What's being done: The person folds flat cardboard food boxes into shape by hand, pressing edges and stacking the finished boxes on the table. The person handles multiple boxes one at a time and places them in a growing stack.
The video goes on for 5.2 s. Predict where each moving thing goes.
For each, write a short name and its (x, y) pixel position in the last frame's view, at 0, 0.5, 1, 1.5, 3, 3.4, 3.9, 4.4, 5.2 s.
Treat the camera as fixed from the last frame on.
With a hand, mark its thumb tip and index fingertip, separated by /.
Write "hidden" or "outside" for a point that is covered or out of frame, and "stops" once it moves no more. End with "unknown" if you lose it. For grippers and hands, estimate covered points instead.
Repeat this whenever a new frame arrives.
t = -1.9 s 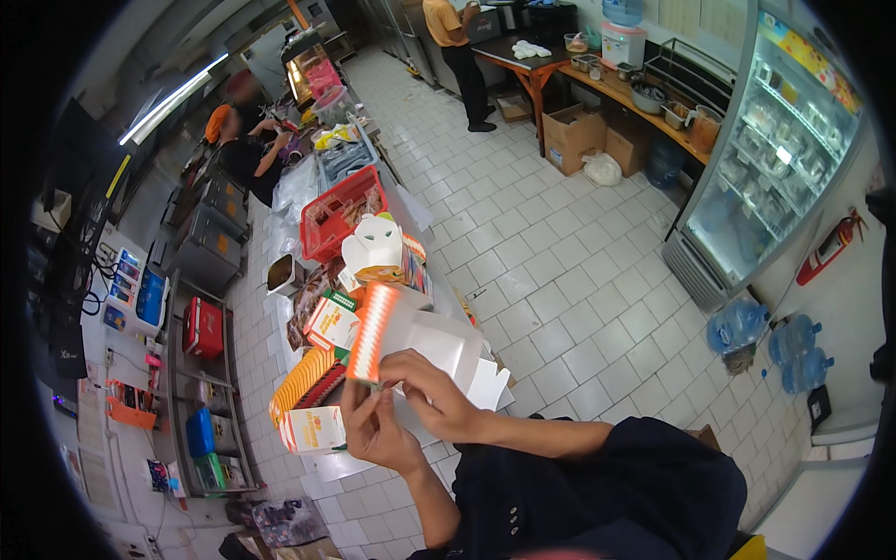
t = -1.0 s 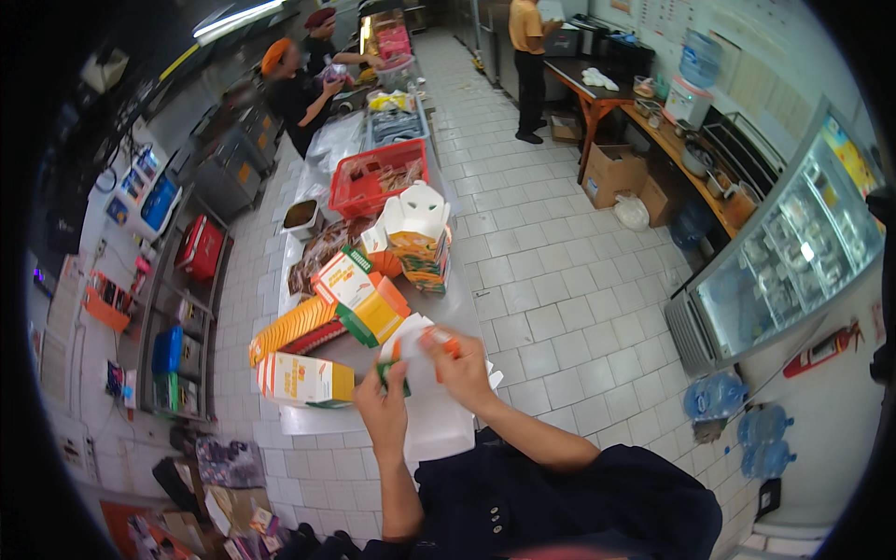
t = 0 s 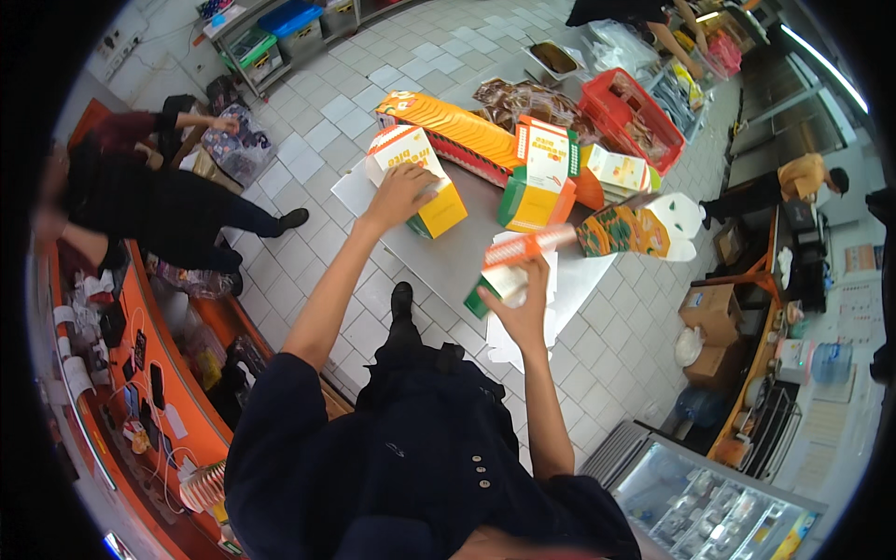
printed clamshell food box: (512, 269) (391, 160) (409, 163) (485, 168) (500, 189) stops
stack of folded printed boxes: (413, 176) (389, 157) (391, 155) (422, 145) (428, 148) stops
printed cardboard box blank with white inside: (521, 311) (521, 311) (533, 307) (517, 307) (528, 307) (529, 305) (549, 278) (541, 294) (563, 283)
left hand: (434, 198)/(436, 180) (380, 152)/(389, 141) (401, 173)/(406, 154) (464, 204)/(471, 179) (554, 275)/(558, 282) (567, 274)/(569, 267) (591, 228)/(587, 218) (622, 259)/(618, 256) (615, 238)/(616, 225)
right hand: (480, 292)/(511, 262) (403, 207)/(417, 175) (487, 245)/(518, 236) (489, 289)/(518, 274) (584, 282)/(588, 273) (575, 282)/(574, 276) (643, 283)/(655, 267) (630, 295)/(626, 285) (639, 268)/(669, 264)

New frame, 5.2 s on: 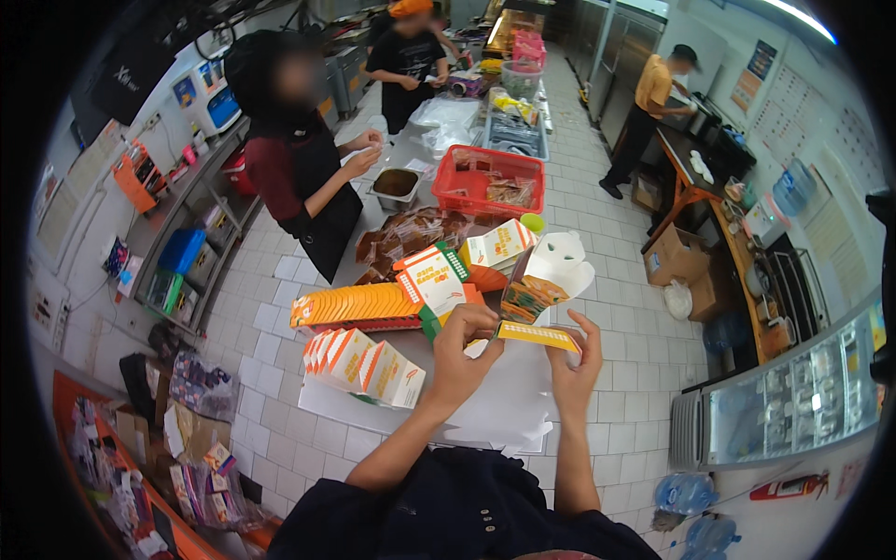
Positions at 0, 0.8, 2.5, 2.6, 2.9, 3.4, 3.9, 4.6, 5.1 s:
printed cardboard box blank with white inside: (512, 371) (528, 383) (518, 438) (519, 436) (471, 410) (464, 345) (433, 383) (446, 342) (475, 383)
left hand: (503, 336)/(497, 326) (509, 346)/(510, 340) (463, 383)/(463, 376) (463, 387)/(464, 380) (466, 386)/(454, 371) (475, 365)/(457, 341) (465, 373)/(459, 356) (469, 371)/(469, 350) (467, 352)/(460, 327)
right hand: (539, 340)/(559, 320) (523, 357)/(554, 316) (479, 457)/(506, 443) (479, 456)/(507, 443) (472, 429)/(514, 413) (473, 367)/(473, 341) (490, 353)/(491, 346) (494, 359)/(510, 355) (508, 376)/(509, 355)

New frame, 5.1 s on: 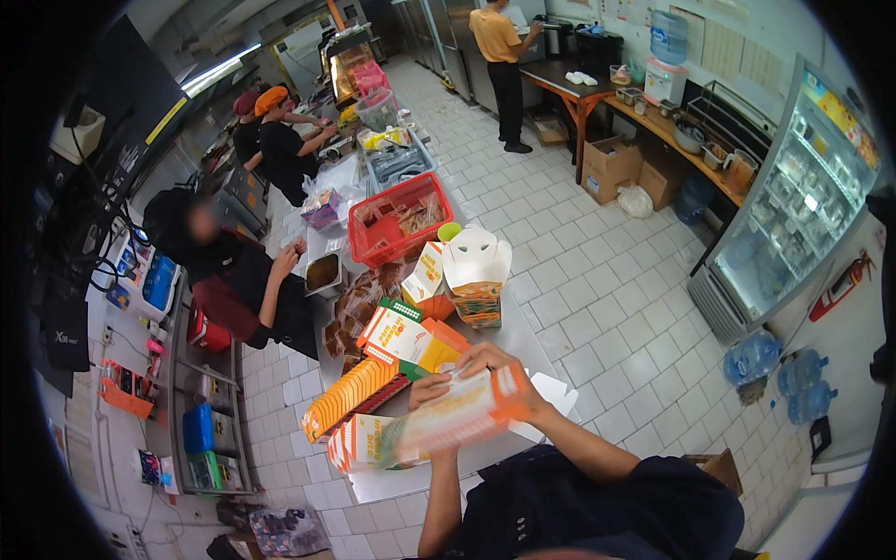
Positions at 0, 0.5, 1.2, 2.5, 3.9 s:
printed cardboard box blank with white inside: (455, 410) (473, 392) (492, 400) (449, 365) (458, 415)
left hand: (434, 388)/(421, 370) (398, 404)/(408, 390) (469, 414)/(470, 398) (429, 393)/(427, 396) (405, 406)/(403, 375)
right hand: (472, 392)/(465, 372) (491, 350)/(491, 331) (485, 384)/(480, 374) (437, 397)/(437, 371) (508, 394)/(485, 360)

